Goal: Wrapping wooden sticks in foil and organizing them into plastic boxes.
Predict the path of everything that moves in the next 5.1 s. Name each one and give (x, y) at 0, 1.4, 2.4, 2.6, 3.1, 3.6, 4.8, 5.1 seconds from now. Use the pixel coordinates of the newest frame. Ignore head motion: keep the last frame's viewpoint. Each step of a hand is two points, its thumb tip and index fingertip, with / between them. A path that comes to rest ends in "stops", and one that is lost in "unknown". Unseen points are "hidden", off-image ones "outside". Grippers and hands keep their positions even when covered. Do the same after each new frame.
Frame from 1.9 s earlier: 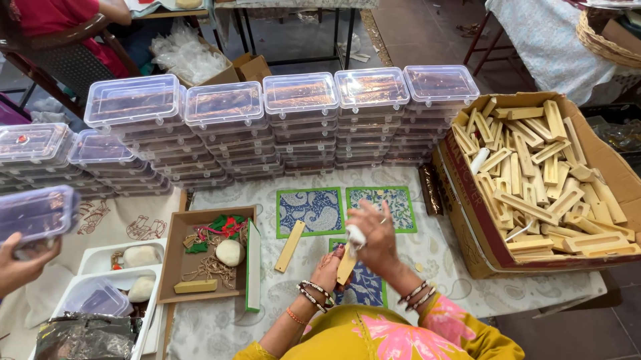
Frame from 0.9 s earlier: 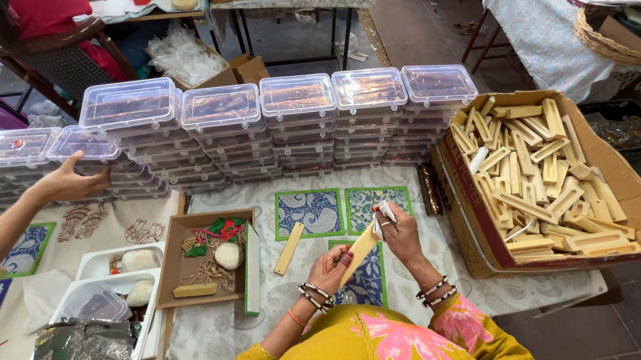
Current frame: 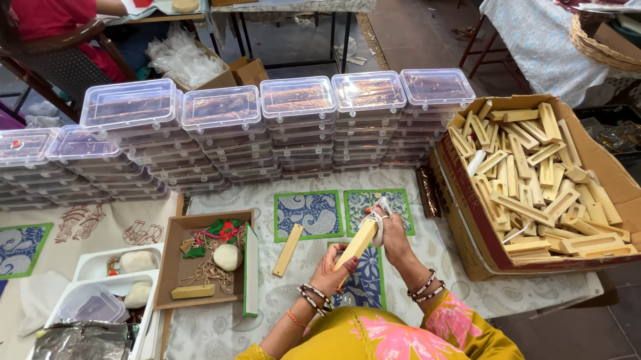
grooved wooden stick: (357, 245) (301, 266) (297, 270) (296, 269) (296, 272) (293, 272) (334, 282) (347, 262)
small white cloth: (379, 219) (525, 211) (512, 243) (510, 248) hidden hidden (515, 259) (515, 259)
left hand: (354, 257)/(350, 249) (304, 271)/(301, 281) (298, 273)/(299, 283) (297, 274)/(298, 282) (297, 274)/(298, 284) (294, 274)/(297, 284) (329, 277)/(328, 278) (292, 260)/(279, 244)
right hand: (379, 208)/(368, 212) (517, 218)/(542, 211) (498, 238)/(495, 233) (502, 240)/(500, 236) (482, 241)/(491, 236) (488, 234)/(496, 224) (351, 283)/(340, 272) (359, 273)/(359, 264)

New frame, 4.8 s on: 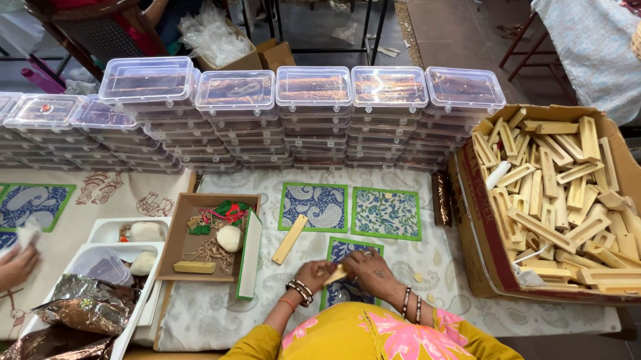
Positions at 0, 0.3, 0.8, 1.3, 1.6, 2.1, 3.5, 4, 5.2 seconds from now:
grooved wooden stick: (338, 274) (352, 256) (350, 217) (344, 209) (352, 204) (354, 206) (341, 267) (344, 268) (342, 262)
grooved wooden stick: (289, 239) (295, 235) (328, 215) (336, 209) (338, 207) (335, 211) (341, 271) (345, 273) (342, 267)
left hand: (333, 268)/(332, 269) (299, 247)/(288, 230) (327, 228)/(326, 214) (343, 227)/(341, 208) (341, 225)/(343, 206) (338, 225)/(338, 208) (338, 272)/(337, 257) (335, 277)/(338, 262) (136, 298)/(116, 301)
right hand: (354, 277)/(344, 265) (363, 268)/(364, 259) (353, 226)/(351, 224) (344, 224)/(346, 212) (350, 223)/(354, 208) (349, 223)/(368, 200) (350, 284)/(346, 261) (351, 281)/(352, 262) (354, 274)/(354, 254)

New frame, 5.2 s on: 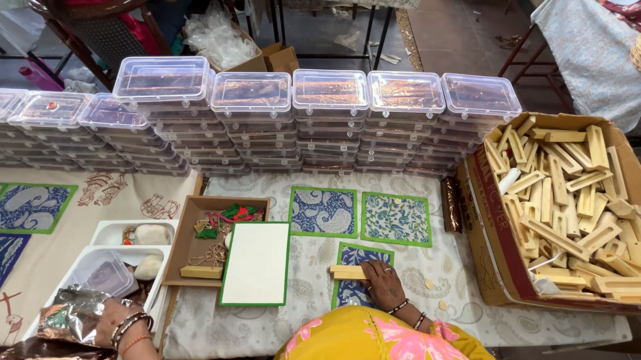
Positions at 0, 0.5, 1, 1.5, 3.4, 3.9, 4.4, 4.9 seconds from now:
brown and silver foil sheet: (78, 316) (81, 304) (80, 308) (72, 311) (92, 304) (94, 306) (92, 295) (91, 283)
left hand: (138, 303)/(117, 307) (136, 289)/(87, 309) (135, 289)/(87, 310) (115, 288)/(95, 314) (85, 317)/(57, 324) (94, 311)/(68, 315) unknown

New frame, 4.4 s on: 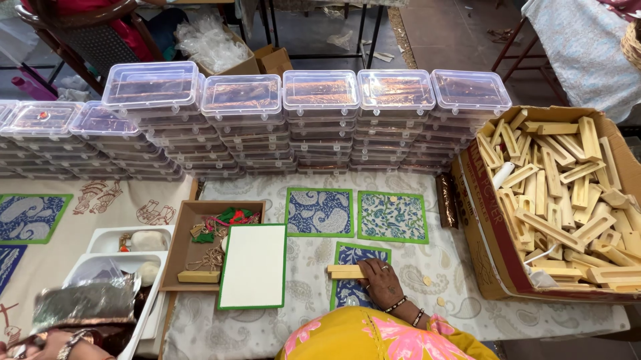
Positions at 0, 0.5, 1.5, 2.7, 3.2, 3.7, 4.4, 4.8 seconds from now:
grooved wooden stick: (349, 269) (348, 269) (350, 269) (353, 267) (350, 261) (373, 247) (385, 268) (400, 258)
grooved wooden stick: (349, 274) (348, 274) (349, 274) (353, 272) (349, 266) (368, 249) (382, 269) (397, 259)
green-bordered floral card with white back: (252, 266) (252, 266) (252, 266) (252, 266) (252, 266) (239, 239) (224, 248) (224, 248)
brown and silver foil sheet: (90, 305) (88, 293) (275, 204) (310, 235) (293, 230) (217, 259) (306, 275) (327, 289)
right hand: (361, 281)/(361, 261) (360, 280)/(359, 260) (361, 273)/(360, 252) (360, 254)/(360, 246) (365, 275)/(362, 258) (376, 261)/(380, 252) (385, 271)/(385, 270) (399, 259)/(397, 259)

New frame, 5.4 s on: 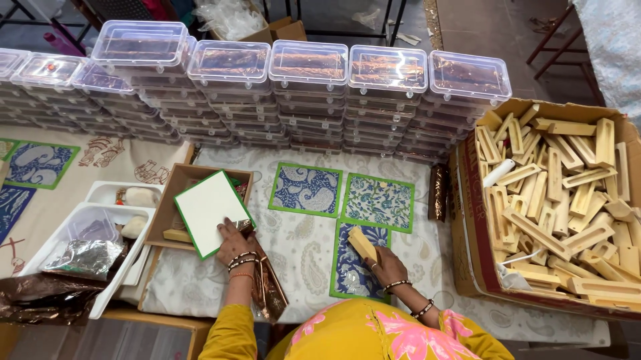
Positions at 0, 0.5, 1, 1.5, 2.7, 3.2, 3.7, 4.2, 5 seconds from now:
green-bordered floral card with white back: (213, 212) (212, 185) (305, 233) (308, 240) (308, 240) (301, 243) (309, 246) stops
brown and silver foil sheet: (262, 275) (214, 235) (302, 263) (289, 289) (292, 283) (290, 284) (289, 278) (266, 154) (321, 213)
left hand: (251, 236)/(226, 217) (206, 220)/(199, 211) (283, 257)/(279, 257) (273, 252)/(262, 245) (283, 259)/(271, 254) (280, 266)/(269, 261) (282, 253)/(270, 251) (296, 189)/(297, 184) (320, 237)/(321, 238)

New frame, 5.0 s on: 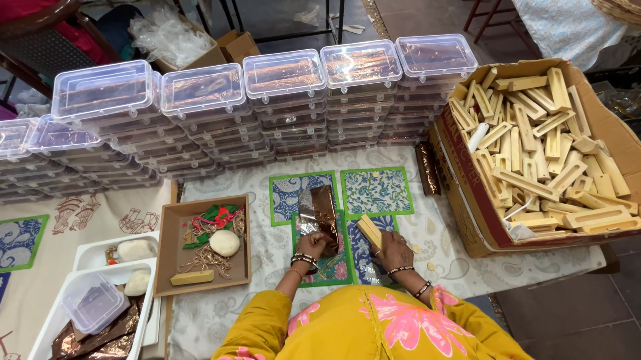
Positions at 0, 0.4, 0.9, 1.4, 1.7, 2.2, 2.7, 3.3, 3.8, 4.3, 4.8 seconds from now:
grooved wooden stick: (373, 233) (390, 218) (397, 226) (397, 228) (397, 228) (397, 228) (397, 228) (397, 228) (397, 228) (397, 228) (389, 220)
grooved wooden stick: (368, 235) (385, 220) (392, 229) (392, 231) (392, 231) (392, 231) (392, 231) (392, 231) (392, 231) (392, 231) (384, 222)
brown and silver foil sheet: (319, 215) (315, 218) (307, 218) (306, 216) (299, 226) (319, 221) (315, 224) (301, 240) (310, 245) (308, 228) (317, 219)
left hand: (325, 238)/(325, 239) (327, 259)/(329, 239) (325, 259)/(321, 227) (327, 248)/(313, 219) (320, 247)/(306, 219) (331, 246)/(326, 232) (328, 251)/(326, 245) (331, 250)/(326, 227) (326, 254)/(320, 247) (333, 258)/(328, 228) (341, 245)/(342, 224)
right hand: (373, 247)/(383, 235) (389, 233)/(399, 221) (368, 229)/(376, 212) (330, 249)/(326, 237) (330, 246)/(327, 242) (334, 239)/(332, 241) (334, 236)/(331, 233) (328, 243)/(325, 240) (342, 241)/(338, 243) (345, 245)/(345, 244) (389, 240)/(400, 219)

